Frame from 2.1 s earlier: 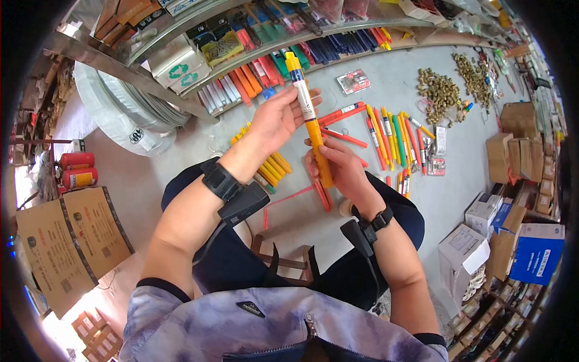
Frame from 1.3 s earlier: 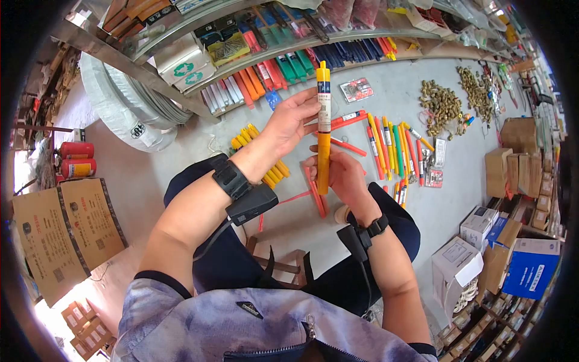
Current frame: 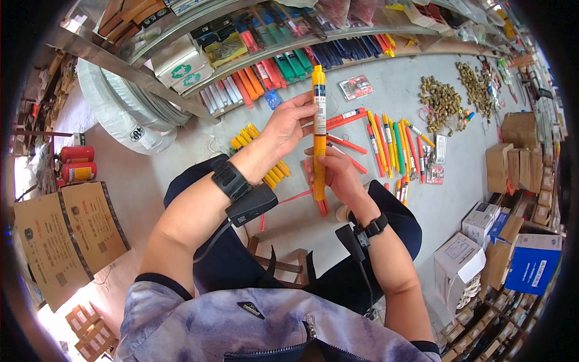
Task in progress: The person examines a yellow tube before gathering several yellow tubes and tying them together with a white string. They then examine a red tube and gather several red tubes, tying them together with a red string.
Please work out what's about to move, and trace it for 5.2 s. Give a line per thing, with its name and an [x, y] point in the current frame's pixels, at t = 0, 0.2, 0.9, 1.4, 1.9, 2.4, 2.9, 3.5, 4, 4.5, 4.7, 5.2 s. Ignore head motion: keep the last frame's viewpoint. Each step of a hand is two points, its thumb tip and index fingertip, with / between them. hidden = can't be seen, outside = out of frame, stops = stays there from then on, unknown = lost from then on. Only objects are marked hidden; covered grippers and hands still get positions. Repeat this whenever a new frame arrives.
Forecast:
yellow tube with white label: [319, 132] [318, 133] [315, 135] [307, 136] [316, 153] [277, 158] [266, 148] [268, 147] [267, 143] stops
plain red tube: hidden hidden hidden hidden hidden hidden hidden hidden [378, 149] [378, 149] [378, 149] [367, 140]
left hand: [318, 105]/[325, 96] [315, 104]/[323, 98] [315, 106]/[321, 100] [305, 104]/[309, 100] [265, 102]/[267, 101] [253, 168]/[252, 168] [255, 169]/[248, 167] [258, 164]/[256, 162] [329, 148]/[331, 145] [350, 152]/[352, 155] [348, 157]/[348, 160] [343, 156]/[344, 159]
right hand: [324, 156]/[310, 152] [318, 156]/[309, 154] [313, 159]/[309, 155] [311, 159]/[309, 161] [319, 176]/[317, 175] [281, 173]/[286, 166] [270, 167]/[272, 160] [281, 173]/[282, 169] [329, 192]/[330, 195] [361, 180]/[363, 179] [379, 168]/[385, 164] [370, 161]/[374, 162]

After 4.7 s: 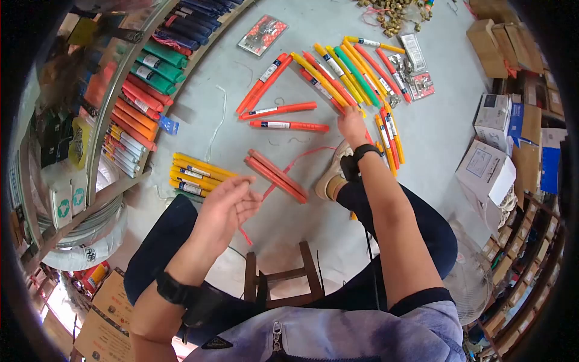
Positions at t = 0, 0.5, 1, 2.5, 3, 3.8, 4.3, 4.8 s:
yellow tube with white label: [320, 81] [313, 83] [248, 153] [173, 184] [171, 192] [209, 227] [179, 199] [179, 214]
plain red tube: [323, 93] [307, 92] [311, 116] stops
left hand: [245, 183]/[254, 179] [236, 187]/[246, 184] [213, 184]/[224, 161] [162, 216]/[155, 178] [151, 207]/[159, 181] [198, 242]/[217, 216] [165, 225]/[170, 188] [108, 203]/[132, 183]
right hand: [341, 118]/[346, 110] [325, 114]/[332, 112] [279, 208]/[271, 206] [212, 245]/[203, 225] [204, 244]/[198, 221] [227, 188]/[179, 177] [192, 235]/[189, 198] [191, 251]/[185, 246]

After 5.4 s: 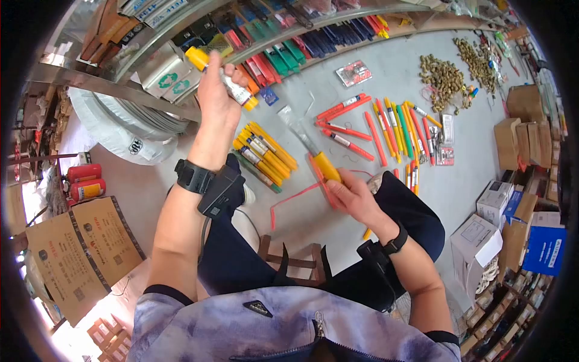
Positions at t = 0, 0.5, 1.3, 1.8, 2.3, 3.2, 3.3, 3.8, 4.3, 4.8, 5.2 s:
yellow tube with white label: [321, 163] [331, 148] [326, 144] [318, 138] [309, 143] [297, 126] [296, 123] [299, 123] [297, 124] [296, 123] [292, 125]
left hand: [212, 54]/[223, 65] [267, 70]/[271, 72] [270, 82]/[274, 79] [220, 73]/[231, 78] [213, 77]/[223, 82] [258, 76]/[265, 91] [260, 74]/[266, 90] [262, 75]/[267, 91] [258, 77]/[266, 95] [261, 71]/[268, 90] [257, 78]/[265, 95]
right hand: [331, 181]/[329, 184] [338, 167]/[335, 169] [335, 164]/[339, 162] [324, 160]/[326, 156] [323, 164]/[327, 151] [325, 159]/[330, 151] [324, 157]/[330, 149] [328, 153]/[336, 147] [324, 154]/[332, 147] [323, 154]/[320, 146] [319, 152]/[322, 145]

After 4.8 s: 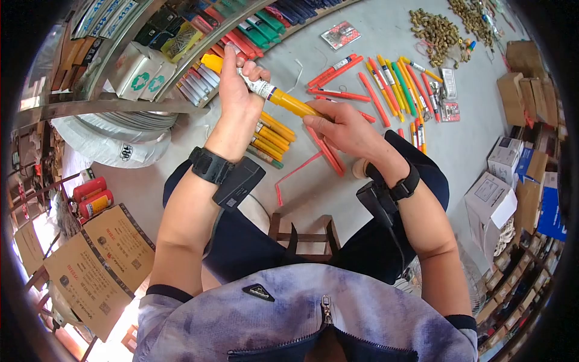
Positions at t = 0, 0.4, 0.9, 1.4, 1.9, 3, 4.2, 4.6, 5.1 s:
yellow tube with white label: [275, 123] [275, 123] [275, 123] [275, 123] [275, 123] [275, 123] [275, 123] [263, 119] [273, 112]
yellow tube with white label: [273, 94] [271, 97] [255, 88] [262, 94] [277, 90] [277, 93] [267, 125] [263, 119] [273, 103]
left hand: [227, 48]/[238, 65] [225, 56]/[236, 72] [203, 52]/[213, 67] [213, 49]/[222, 69] [197, 61]/[208, 71] [206, 58]/[218, 66] [267, 131]/[268, 123] [254, 141]/[256, 140] [260, 142]/[260, 142]
right hand: [308, 123]/[305, 114] [304, 121]/[307, 113] [314, 122]/[318, 102] [299, 128]/[303, 131] [324, 113]/[332, 95] [307, 117]/[318, 109] [275, 143]/[281, 135] [271, 135]/[278, 127] [274, 136]/[278, 127]

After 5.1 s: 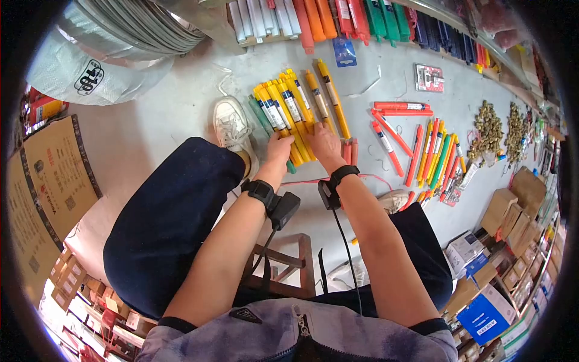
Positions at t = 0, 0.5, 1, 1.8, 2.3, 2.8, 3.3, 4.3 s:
yellow tube with white label: [334, 100] [322, 101] [326, 102] [333, 109] stops
yellow tube with white label: hidden hidden hidden [468, 183] [468, 183] [468, 183] [455, 165] [475, 183]
left hand: [293, 137]/[289, 133] [286, 138]/[277, 135] [286, 144]/[279, 139] [461, 223]/[458, 220] [440, 205]/[434, 200] [430, 214]/[426, 211] [431, 211]/[427, 210] [446, 213]/[441, 210]
right hand: [310, 137]/[319, 129] [324, 129]/[330, 120] [341, 129]/[348, 120] [414, 196]/[410, 199] [420, 176]/[429, 173] [417, 172]/[422, 169] [417, 170]/[418, 169] [428, 170]/[422, 172]

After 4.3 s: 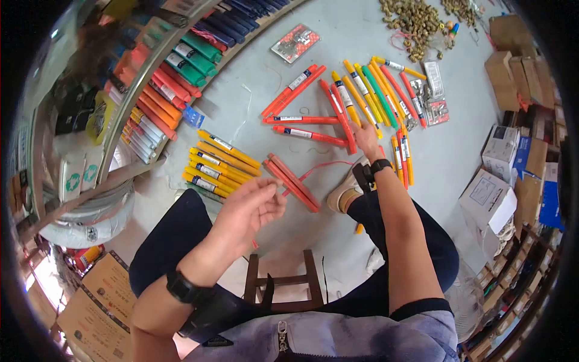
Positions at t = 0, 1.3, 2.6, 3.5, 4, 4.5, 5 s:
yellow tube with white label: [347, 101] outside [89, 298] [82, 312] [86, 316] stops
left hand: [271, 187]/[279, 184] [187, 197]/[194, 165] [102, 174]/[128, 155] [123, 179]/[133, 158] [132, 173]/[141, 151] [136, 172]/[147, 151] [141, 176]/[150, 152]
right hand: [351, 122]/[354, 128] [223, 236]/[217, 230] [218, 216]/[217, 210] [212, 218]/[212, 210] [214, 226]/[216, 212] [215, 232]/[219, 214] [216, 229]/[222, 210]

